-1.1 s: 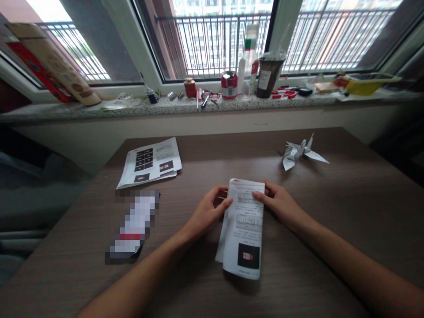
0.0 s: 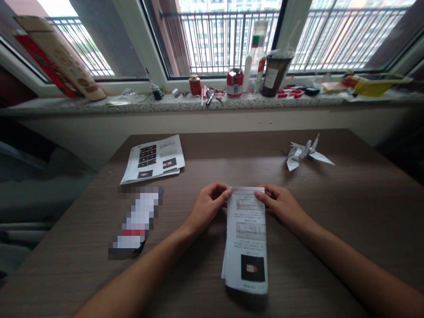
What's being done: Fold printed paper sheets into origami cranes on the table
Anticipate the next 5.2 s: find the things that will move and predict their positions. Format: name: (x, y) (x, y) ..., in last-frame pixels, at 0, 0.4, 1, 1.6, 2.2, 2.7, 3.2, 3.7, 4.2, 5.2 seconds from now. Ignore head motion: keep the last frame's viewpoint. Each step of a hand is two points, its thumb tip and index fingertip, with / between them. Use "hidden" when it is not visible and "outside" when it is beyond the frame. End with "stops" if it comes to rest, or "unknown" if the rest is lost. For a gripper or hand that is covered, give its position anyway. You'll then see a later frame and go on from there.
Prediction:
folded printed paper sheet: (246, 236) (246, 237) (246, 234) (247, 236) (247, 237) (248, 237) (247, 229) (248, 232) (247, 231) (249, 222)
left hand: (233, 191)/(231, 195) (233, 191)/(230, 195) (231, 190)/(229, 193) (232, 190)/(229, 195) (231, 190)/(227, 196) (231, 190)/(228, 196) (228, 187)/(226, 194) (229, 187)/(227, 192) (228, 185)/(224, 191) (223, 185)/(218, 189)
right hand: (254, 193)/(252, 197) (254, 193)/(252, 198) (256, 192)/(250, 196) (258, 189)/(253, 195) (258, 190)/(250, 190) (258, 186)/(252, 192) (255, 193)/(248, 200) (255, 193)/(249, 200) (253, 199)/(248, 207) (254, 199)/(252, 209)

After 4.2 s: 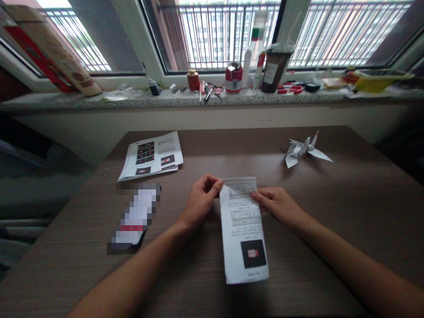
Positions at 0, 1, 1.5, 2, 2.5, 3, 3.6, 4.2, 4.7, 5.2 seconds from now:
folded printed paper sheet: (243, 227) (245, 219) (252, 225) (256, 243) (258, 242) (260, 246) (251, 231) (236, 207) (231, 199) (232, 207)
left hand: (224, 182)/(221, 188) (220, 182)/(215, 186) (228, 187)/(229, 190) (238, 197)/(238, 194) (238, 197)/(239, 193) (239, 199)/(239, 202) (230, 188)/(229, 193) (214, 176)/(212, 181) (209, 176)/(208, 180) (214, 182)/(217, 171)
right hand: (250, 196)/(245, 203) (250, 196)/(248, 205) (251, 199)/(250, 208) (249, 197)/(245, 202) (249, 198)/(246, 202) (248, 197)/(244, 204) (248, 202)/(247, 214) (254, 206)/(252, 218) (261, 193)/(264, 203) (250, 213)/(238, 199)

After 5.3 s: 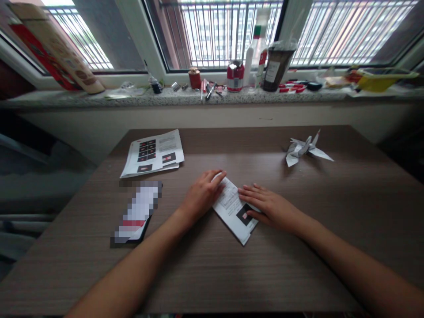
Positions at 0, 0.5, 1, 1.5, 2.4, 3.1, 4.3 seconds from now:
folded printed paper sheet: (234, 209) (231, 210) (231, 210) (230, 209) (230, 210) (234, 202) (237, 200)
left hand: (223, 185)/(227, 174) (228, 194)/(230, 178) (226, 191)/(229, 176) (227, 193)/(230, 177) (229, 194)/(231, 177) (236, 211)/(236, 187) (228, 205)/(235, 188)
right hand: (249, 213)/(237, 198) (243, 199)/(239, 198) (234, 185)/(235, 184) (243, 208)/(245, 207) (258, 231)/(242, 215) (249, 189)/(250, 189) (246, 168)/(247, 170)

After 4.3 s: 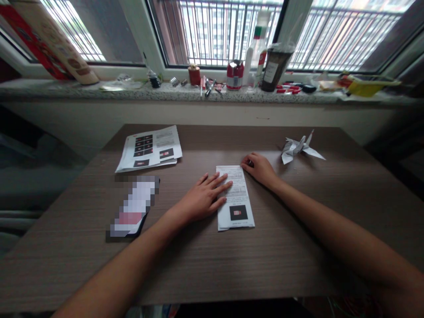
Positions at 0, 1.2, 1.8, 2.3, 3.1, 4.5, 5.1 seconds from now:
folded printed paper sheet: (234, 196) (230, 190) (237, 185) (237, 186) (237, 186) (236, 186) (224, 187)
left hand: (226, 200)/(233, 184) (230, 204)/(238, 203) (225, 197)/(231, 195) (225, 198)/(233, 191) (225, 198)/(234, 191) (228, 211)/(240, 201) (232, 214)/(241, 196)
right hand: (243, 165)/(244, 167) (255, 208)/(244, 199) (257, 212)/(245, 203) (254, 190)/(251, 190) (254, 196)/(256, 195) (257, 209)/(252, 201) (261, 200)/(251, 194)

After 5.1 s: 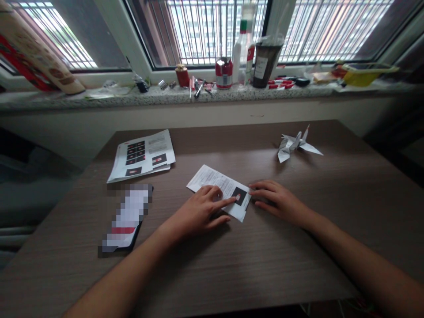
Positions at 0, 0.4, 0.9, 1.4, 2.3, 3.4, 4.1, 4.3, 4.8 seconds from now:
folded printed paper sheet: (219, 192) (217, 194) (222, 208) (233, 210) (234, 209) (236, 193) (239, 190) stops
left hand: (228, 219)/(237, 200) (226, 210)/(235, 199) (225, 207)/(234, 193) (228, 215)/(234, 193) (231, 220)/(234, 192) (227, 209)/(231, 207) (225, 202)/(229, 196) (225, 199)/(224, 171) (224, 199)/(229, 184)
right hand: (258, 203)/(248, 197) (256, 210)/(245, 198) (256, 208)/(245, 196) (252, 225)/(239, 206) (255, 237)/(249, 237) (254, 214)/(248, 206) (252, 198)/(248, 196) (250, 193)/(258, 199) (247, 191)/(256, 197)

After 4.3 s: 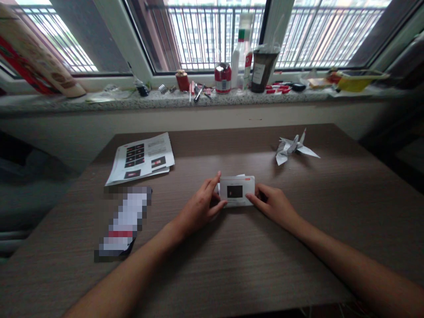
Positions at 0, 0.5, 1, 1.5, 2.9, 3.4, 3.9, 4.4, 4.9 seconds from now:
folded printed paper sheet: (237, 192) (235, 191) (236, 193) (238, 199) (236, 201) stops
left hand: (224, 201)/(223, 174) (223, 202)/(228, 187) (223, 206)/(227, 189) (226, 205)/(228, 187) (222, 199)/(222, 189) (220, 191)/(220, 189) stops
right hand: (249, 195)/(256, 201) (246, 194)/(255, 200) (246, 185)/(244, 177) (247, 193)/(241, 185) (242, 192)/(240, 185) (242, 193)/(242, 186) stops

